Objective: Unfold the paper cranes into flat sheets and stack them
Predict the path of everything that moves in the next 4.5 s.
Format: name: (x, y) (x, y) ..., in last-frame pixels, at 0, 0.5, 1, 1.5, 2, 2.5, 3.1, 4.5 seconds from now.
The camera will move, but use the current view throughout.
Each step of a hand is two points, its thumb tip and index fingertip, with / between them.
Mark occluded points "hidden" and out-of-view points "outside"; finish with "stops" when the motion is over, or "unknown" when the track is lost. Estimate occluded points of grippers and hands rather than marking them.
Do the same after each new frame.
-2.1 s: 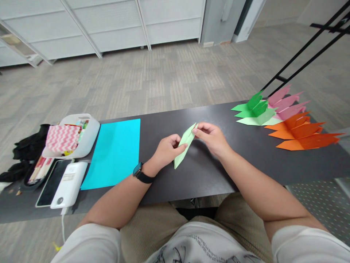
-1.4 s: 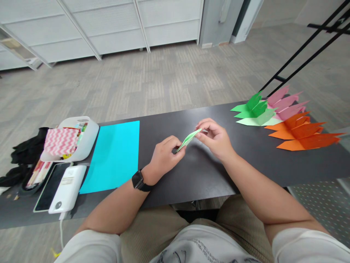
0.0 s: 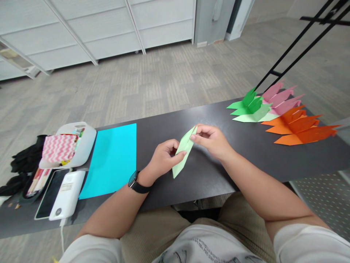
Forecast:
left hand: (185, 152)/(176, 155) (186, 153)/(177, 154) (188, 154)/(178, 154) (189, 155)/(178, 155) (188, 152)/(181, 153) (188, 154)/(177, 155) (185, 147)/(176, 151) (173, 137)/(169, 142)
right hand: (189, 141)/(194, 140) (190, 135)/(194, 134) (191, 133)/(194, 133) (194, 130)/(197, 131) (196, 126)/(193, 126) (187, 135)/(190, 136) (186, 138)/(184, 131) (175, 151)/(187, 150)

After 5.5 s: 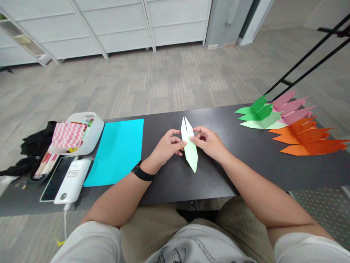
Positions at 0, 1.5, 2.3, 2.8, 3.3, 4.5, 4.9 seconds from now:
left hand: (189, 143)/(181, 136) (186, 155)/(188, 154) (184, 146)/(187, 147) (185, 148)/(185, 149) (185, 144)/(185, 137) (183, 141)/(187, 138) (178, 146)/(187, 148)
right hand: (188, 139)/(190, 134) (196, 147)/(189, 145) (191, 147)/(187, 147) (191, 147)/(189, 148) (190, 143)/(187, 138) stops

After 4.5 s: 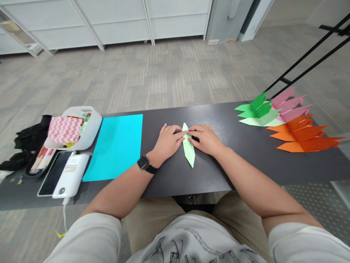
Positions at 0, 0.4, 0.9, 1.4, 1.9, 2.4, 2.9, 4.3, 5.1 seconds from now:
left hand: (182, 137)/(187, 134) (177, 142)/(187, 144) (180, 142)/(188, 140) (186, 142)/(185, 142) (184, 140)/(184, 135) (185, 142)/(189, 141) (186, 142)/(188, 144) (184, 135)/(180, 141) (185, 149)/(189, 148)
right hand: (189, 139)/(186, 136) (189, 139)/(185, 136) (190, 140)/(186, 136) (190, 140)/(186, 134) (190, 141)/(187, 137) (193, 143)/(187, 137) (193, 139)/(188, 139) (190, 132)/(190, 128) (191, 137)/(187, 139)

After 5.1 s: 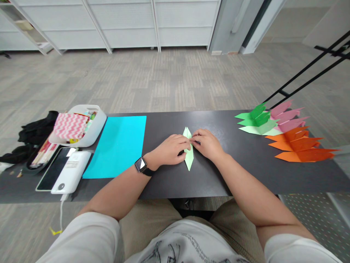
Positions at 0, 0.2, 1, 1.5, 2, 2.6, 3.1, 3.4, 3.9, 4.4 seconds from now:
light green paper crane: (189, 148) (190, 147) (190, 142) (189, 142) (187, 137) stops
left hand: (186, 152)/(190, 151) (185, 154)/(189, 153) (186, 148)/(189, 149) (185, 146)/(188, 146) (185, 145)/(186, 146) (185, 144)/(184, 146) (183, 142)/(185, 133) (183, 143)/(187, 139) stops
right hand: (192, 141)/(189, 142) (194, 141)/(189, 142) (199, 142)/(188, 138) (192, 143)/(188, 143) (193, 145)/(188, 146) (192, 145)/(192, 146) (192, 142)/(189, 130) (192, 142)/(190, 138) (190, 140)/(187, 139) (192, 137)/(189, 135)

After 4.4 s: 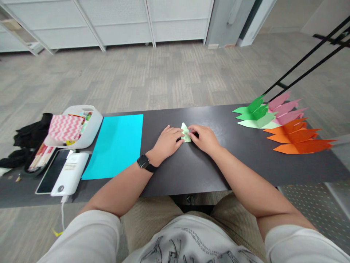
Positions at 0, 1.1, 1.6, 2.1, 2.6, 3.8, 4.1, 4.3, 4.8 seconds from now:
left hand: (183, 140)/(186, 138) (183, 140)/(187, 137) (183, 140)/(188, 136) (186, 147)/(189, 144) (184, 140)/(187, 140) (183, 141)/(183, 131) (184, 140)/(181, 125) (185, 140)/(181, 124) (182, 134)/(183, 129)
right hand: (190, 134)/(187, 131) (190, 139)/(191, 139) (190, 138)/(187, 136) (191, 138)/(187, 135) (190, 138)/(187, 134) (189, 139)/(187, 134) (189, 136)/(188, 129) (189, 135)/(187, 130) (193, 133)/(192, 133)

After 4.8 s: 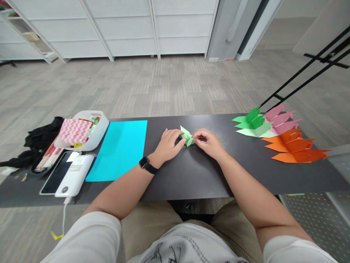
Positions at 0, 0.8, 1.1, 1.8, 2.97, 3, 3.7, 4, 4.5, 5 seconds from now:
light green paper crane: (187, 137) (187, 144) (192, 142) (189, 148) (188, 149) (188, 149) (187, 147) (188, 150) (188, 152) (185, 154)
left hand: (184, 140)/(184, 135) (183, 142)/(183, 145) (185, 146)/(191, 145) (187, 143)/(186, 137) (190, 145)/(187, 142) (190, 146)/(187, 143) (188, 145)/(184, 146) (189, 146)/(184, 149) (190, 150)/(184, 152) (191, 148)/(186, 149)
right hand: (194, 140)/(194, 140) (188, 149)/(188, 148) (188, 147)/(191, 144) (190, 145)/(190, 147) (190, 144)/(193, 147) (190, 144)/(193, 146) (196, 142)/(192, 141) (196, 142)/(192, 142) (195, 143)/(192, 137) (194, 146)/(194, 142)

